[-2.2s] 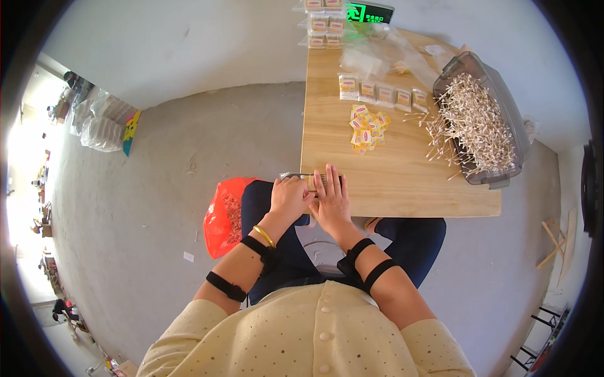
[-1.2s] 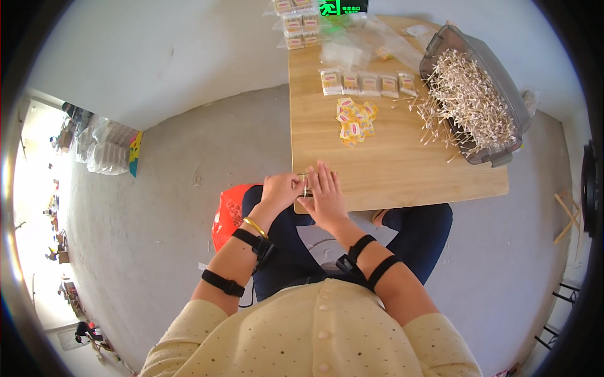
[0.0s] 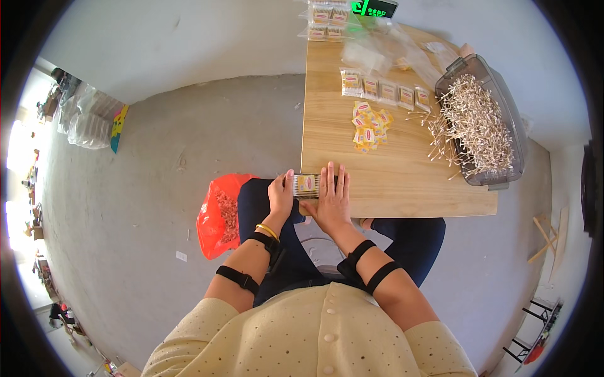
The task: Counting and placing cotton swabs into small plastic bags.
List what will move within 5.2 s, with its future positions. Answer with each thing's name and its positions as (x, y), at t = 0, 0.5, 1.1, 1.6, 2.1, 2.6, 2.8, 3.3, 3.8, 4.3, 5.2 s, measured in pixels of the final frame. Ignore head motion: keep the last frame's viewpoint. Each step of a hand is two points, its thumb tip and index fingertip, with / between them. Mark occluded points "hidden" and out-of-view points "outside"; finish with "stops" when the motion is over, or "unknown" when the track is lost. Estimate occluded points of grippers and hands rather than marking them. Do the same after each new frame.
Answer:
left hand: (290, 169)/(290, 180) (298, 173)/(297, 181) (301, 178)/(297, 179) (325, 173)/(317, 155) (361, 195)/(365, 177) (359, 199)/(370, 172) (365, 201)/(371, 171) (369, 201)/(374, 172) stops
right hand: (301, 202)/(327, 168) (305, 201)/(328, 168) (306, 205)/(322, 172) (395, 194)/(411, 177) (430, 158)/(429, 150) (368, 177)/(368, 171) (379, 171)/(380, 163) (405, 123)/(406, 120) (376, 171)/(377, 169) (425, 146)/(433, 147) (411, 153)/(415, 151)

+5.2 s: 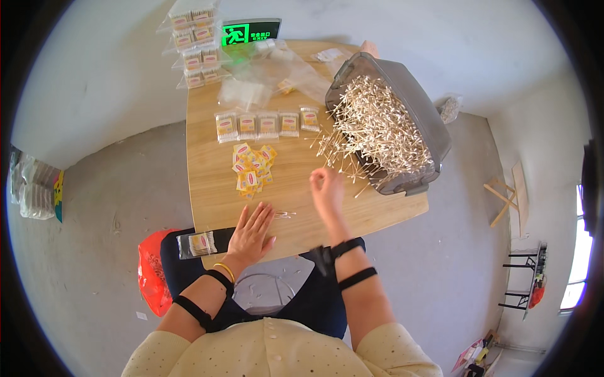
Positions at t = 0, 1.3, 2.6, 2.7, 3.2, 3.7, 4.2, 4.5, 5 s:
right hand: (311, 179)/(315, 176) (320, 188)/(324, 191) (296, 204)/(300, 201) (285, 211)/(289, 208) (313, 175)/(315, 170) (307, 185)/(309, 183) (322, 167)/(327, 164) (319, 175)/(324, 173) (321, 173)/(325, 173)

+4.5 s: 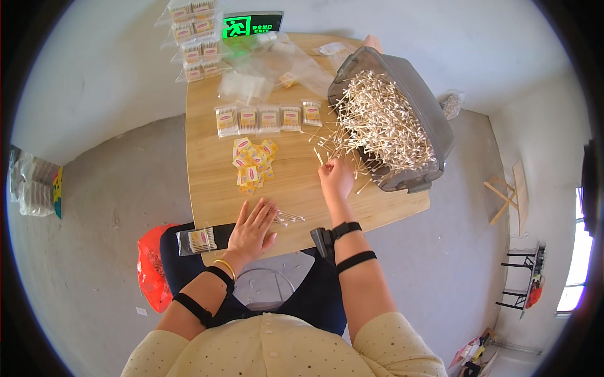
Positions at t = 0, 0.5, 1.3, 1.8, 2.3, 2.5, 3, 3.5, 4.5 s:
bunch of cotton swabs: hidden hidden (278, 212) (279, 213) (280, 213) (283, 211) (288, 206) (284, 208) (265, 207)
right hand: (319, 169)/(324, 168) (321, 168)/(325, 167) (306, 223)/(308, 216) (294, 217)/(293, 212) (292, 222)/(300, 204) (293, 223)/(299, 203) (297, 222)/(304, 201) unknown

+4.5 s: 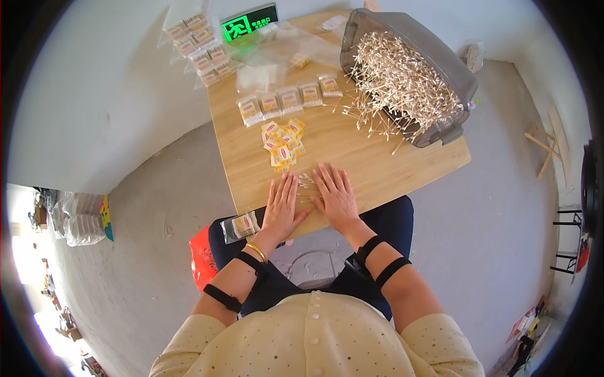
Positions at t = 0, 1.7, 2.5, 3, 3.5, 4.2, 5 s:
bunch of cotton swabs: (304, 184) (321, 188) (309, 189) stops
left hand: (310, 210)/(295, 177) (328, 207)/(321, 174) (317, 205)/(296, 175) (317, 206)/(305, 176) (315, 208)/(304, 179) (301, 222)/(296, 201) (306, 223)/(300, 198)
right hand: (313, 197)/(316, 171) (329, 205)/(343, 177) (311, 207)/(322, 175) (309, 207)/(319, 175) stops

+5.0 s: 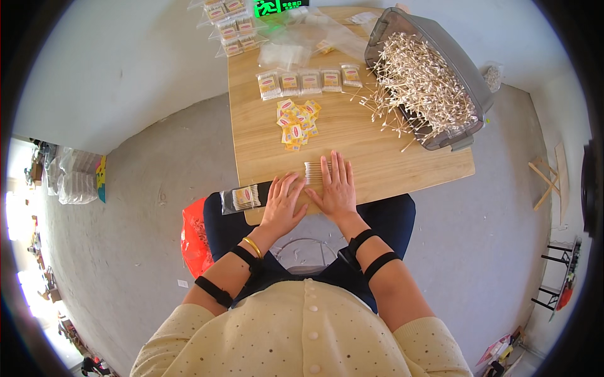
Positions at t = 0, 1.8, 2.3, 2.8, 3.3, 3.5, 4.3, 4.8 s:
bunch of cotton swabs: (316, 173) (316, 174) (314, 173) (293, 188) (276, 190) (270, 192) (266, 193) (260, 194)
left hand: (306, 206)/(304, 179) (311, 189)/(305, 165) (312, 181)/(307, 159) (221, 188)/(218, 188) (240, 185)/(246, 188) (240, 186)/(247, 187) (234, 184)/(239, 198) (236, 184)/(239, 197)
right hand: (308, 190)/(326, 157) (310, 190)/(325, 157) (309, 190)/(323, 157) (289, 198)/(297, 168) unknown

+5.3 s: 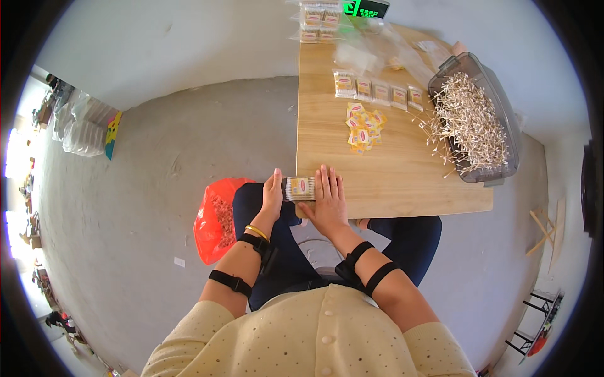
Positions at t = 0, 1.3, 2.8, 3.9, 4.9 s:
bunch of cotton swabs: hidden hidden (388, 166) (389, 186) (383, 188)
left hand: (277, 168)/(287, 180) (257, 164)/(255, 162) (363, 203)/(368, 178) (380, 207)/(384, 178) (379, 201)/(380, 167)
right hand: (299, 204)/(320, 171) (367, 184)/(382, 162) (394, 170)/(395, 166) (414, 187)/(415, 187) (391, 173)/(391, 167)

